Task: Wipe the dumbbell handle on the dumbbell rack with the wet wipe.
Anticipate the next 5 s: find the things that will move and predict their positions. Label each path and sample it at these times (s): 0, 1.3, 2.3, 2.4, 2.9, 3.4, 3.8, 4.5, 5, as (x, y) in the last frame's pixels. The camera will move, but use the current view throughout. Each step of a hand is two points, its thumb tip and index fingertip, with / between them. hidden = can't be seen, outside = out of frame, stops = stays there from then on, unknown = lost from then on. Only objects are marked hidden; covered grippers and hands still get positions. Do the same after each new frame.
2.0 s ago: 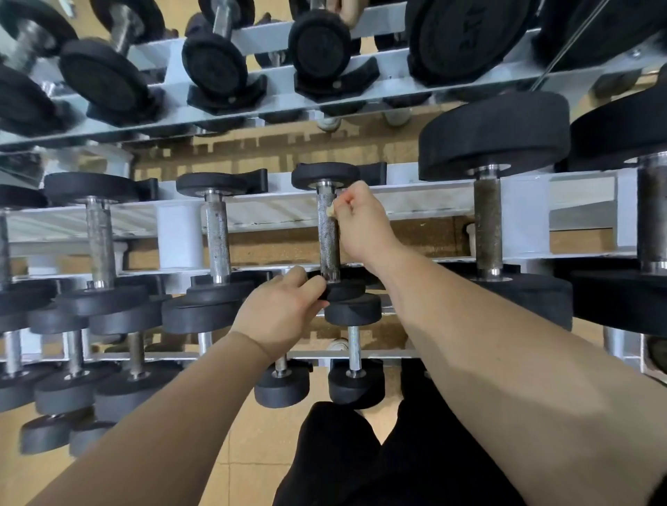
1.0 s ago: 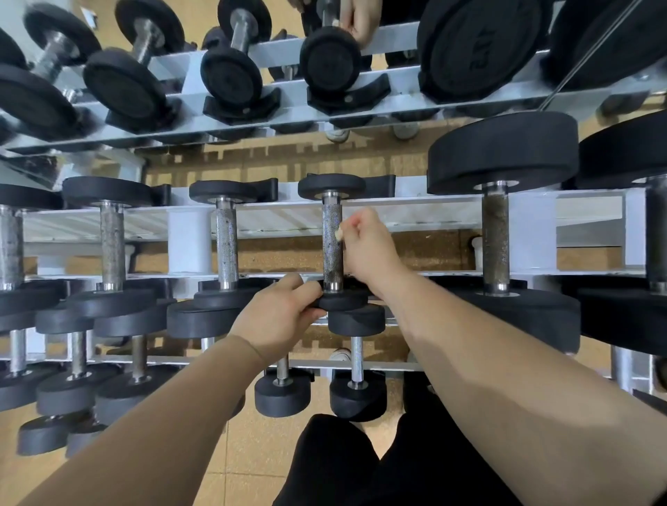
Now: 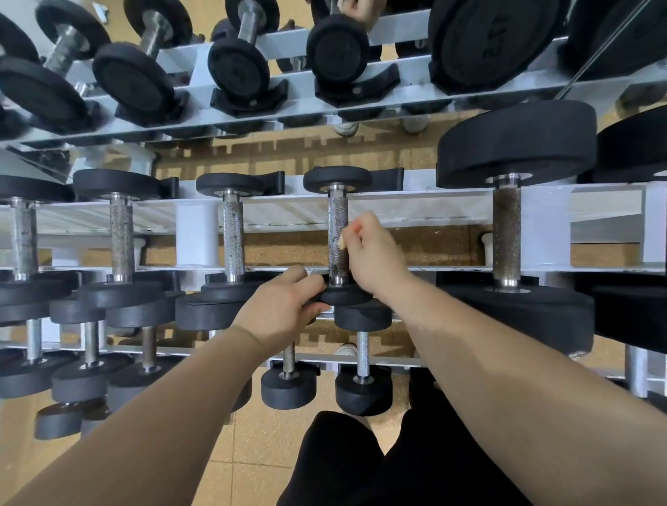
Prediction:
small yellowish wet wipe: (342, 242) hidden (294, 279) (291, 284) (191, 300) (167, 273) (204, 251) (218, 246) (218, 214)
small black dumbbell with thin plates: (338, 235) (357, 232) stops
left hand: (321, 305)/(315, 295) (364, 307)/(354, 295) (274, 325)/(267, 298) (270, 332)/(262, 305) (179, 300)/(182, 306) (152, 282)/(151, 261) (197, 262)/(199, 264) (210, 261)/(205, 271) (210, 267)/(207, 285)
right hand: (349, 226)/(348, 235) (350, 246)/(346, 246) (292, 266)/(289, 274) (291, 269)/(289, 273) (189, 280)/(192, 293) (171, 251)/(187, 257) (198, 255)/(204, 240) (212, 237)/(224, 231) (221, 217)/(226, 225)

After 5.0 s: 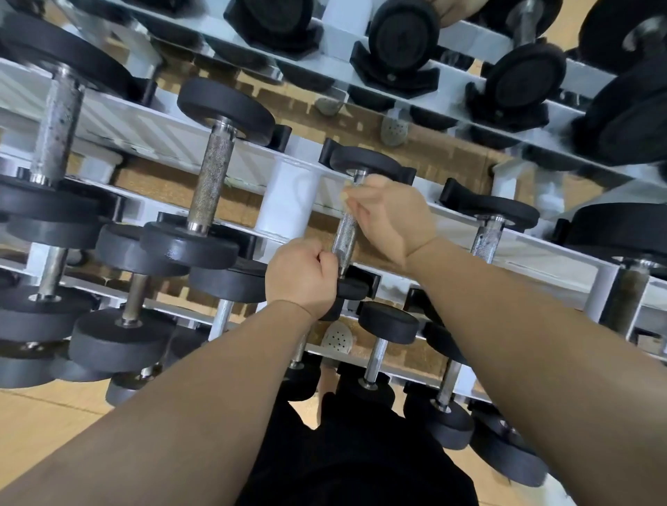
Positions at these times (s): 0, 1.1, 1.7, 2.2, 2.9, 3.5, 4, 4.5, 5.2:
small yellowish wet wipe: (347, 195) (341, 203) (339, 229) (344, 217) (340, 244) (350, 207) (346, 226) (347, 211) (329, 240)
small black dumbbell with thin plates: (347, 230) (347, 232) (352, 228) (355, 230) (355, 228) (350, 230) (350, 226) (352, 223) (339, 218)
left hand: (322, 251)/(313, 271) (326, 254)/(314, 271) (329, 289)/(324, 271) (341, 292)/(330, 279) (334, 291)/(325, 276) (330, 290)/(322, 276) (322, 286)/(318, 268) (359, 305)/(348, 280) (314, 291)/(305, 279)
right hand: (353, 200)/(350, 210) (348, 204)/(354, 218) (342, 231)/(339, 227) (351, 222)/(350, 220) (358, 242)/(336, 237) (380, 210)/(356, 210) (342, 220)/(340, 215) (349, 211)/(351, 212) (331, 250)/(340, 259)

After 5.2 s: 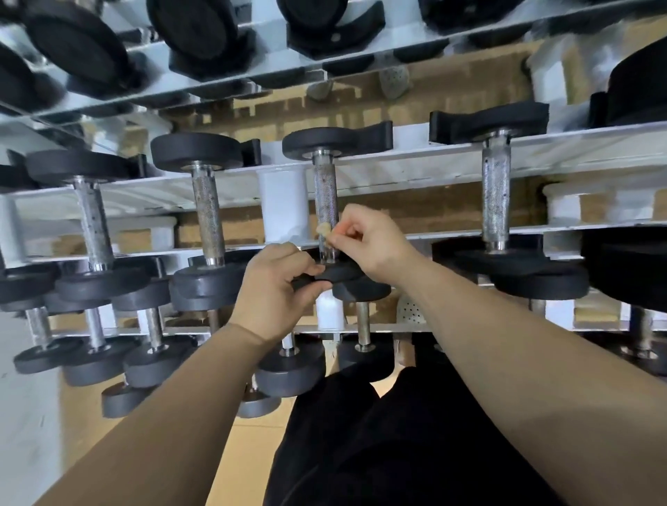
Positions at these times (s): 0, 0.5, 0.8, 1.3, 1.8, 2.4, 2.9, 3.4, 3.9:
small yellowish wet wipe: (324, 230) (327, 230) (327, 178) (323, 186) (321, 175) (334, 213) (279, 230) (192, 272) (193, 234)
small black dumbbell with thin plates: (326, 204) (322, 205) (320, 206) (319, 208) (330, 205) (340, 200) stops
left hand: (325, 282)/(314, 274) (316, 283)/(304, 278) (309, 286)/(294, 278) (311, 285)/(293, 282) (328, 280)/(313, 276) (350, 280)/(338, 271) (244, 307)/(229, 286) (164, 320)/(162, 280) (176, 288)/(172, 271)
right hand: (329, 238)/(341, 242) (328, 237)/(341, 240) (328, 178)/(336, 185) (336, 185)/(335, 189) (333, 172)/(336, 178) (349, 212)/(351, 215) (288, 224)/(290, 227) (191, 268)/(200, 267) (197, 241)/(200, 233)

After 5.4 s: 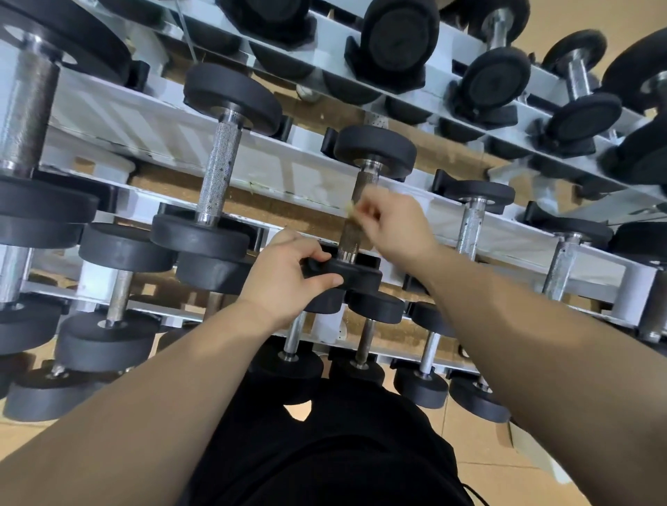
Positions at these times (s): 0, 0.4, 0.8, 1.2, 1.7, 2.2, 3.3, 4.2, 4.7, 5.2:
small yellowish wet wipe: (352, 213) (341, 227) (344, 217) (345, 213) (352, 197) (360, 204) (351, 208) (350, 213) (355, 223) (355, 236)
left hand: (337, 278)/(328, 261) (337, 279)/(328, 260) (339, 279)/(329, 261) (338, 278)/(327, 261) (342, 278)/(331, 262) (360, 282)/(345, 266) (355, 282)/(342, 267) (338, 279)/(330, 261) (377, 284)/(338, 259) (370, 285)/(330, 259)
right hand: (354, 210)/(362, 216) (352, 237)/(344, 227) (355, 221)/(341, 211) (349, 211)/(349, 211) (359, 194)/(358, 200) (363, 204)/(359, 205) (354, 203)/(356, 208) (352, 209)/(361, 213) (357, 222)/(372, 231) (356, 233)/(364, 239)

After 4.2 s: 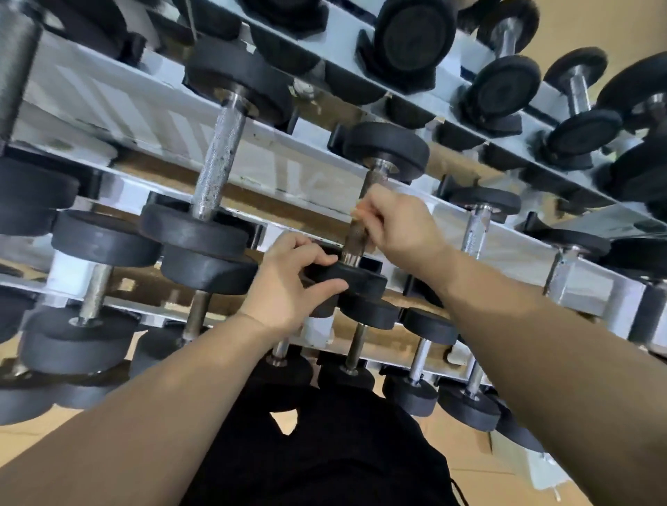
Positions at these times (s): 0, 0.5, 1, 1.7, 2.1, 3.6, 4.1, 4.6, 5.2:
small yellowish wet wipe: (356, 214) (362, 225) (361, 238) (374, 188) (364, 212) (360, 217) (353, 210) (344, 255) (324, 241)
black dumbbell with rusty handle: (365, 214) (365, 211) (363, 212) (354, 208) (353, 207) (358, 208) (360, 212) (367, 210) (365, 208)
left hand: (342, 282)/(334, 263) (385, 289)/(344, 262) (376, 291)/(336, 261) (351, 288)/(311, 264) (345, 288)/(309, 264) (358, 288)/(320, 267) (367, 294)/(328, 269) (348, 310)/(330, 266) (256, 301)/(228, 257)
right hand: (358, 210)/(368, 214) (364, 223)/(380, 234) (362, 235)/(369, 242) (376, 188)/(378, 197) (369, 207)/(373, 217) (364, 210)/(371, 221) (362, 202)/(363, 211) (349, 252)/(349, 258) (329, 235)/(329, 241)

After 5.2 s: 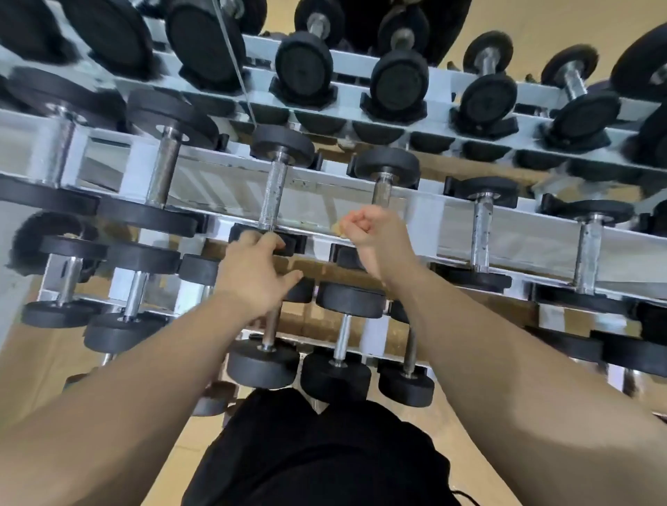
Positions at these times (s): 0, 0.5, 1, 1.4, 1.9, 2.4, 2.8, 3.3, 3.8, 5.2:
small yellowish wet wipe: (339, 227) (309, 233) (259, 236) (267, 188) (266, 189) (263, 178) (262, 171) (260, 180) (263, 184) (254, 218)
left hand: (299, 273)/(280, 248) (262, 269)/(259, 235) (224, 274)/(224, 234) (257, 230)/(231, 227) (260, 233)/(228, 229) (260, 234)/(229, 230) (259, 233)/(229, 229) (260, 233)/(229, 229) (261, 235)/(235, 230) (248, 238)/(239, 227)
right hand: (342, 223)/(342, 226) (314, 224)/(312, 231) (265, 230)/(267, 236) (268, 179)/(271, 184) (268, 191)/(266, 191) (262, 178)/(265, 182) (262, 170)/(264, 175) (258, 180)/(260, 183) (259, 178)/(266, 182) (255, 214)/(253, 217)

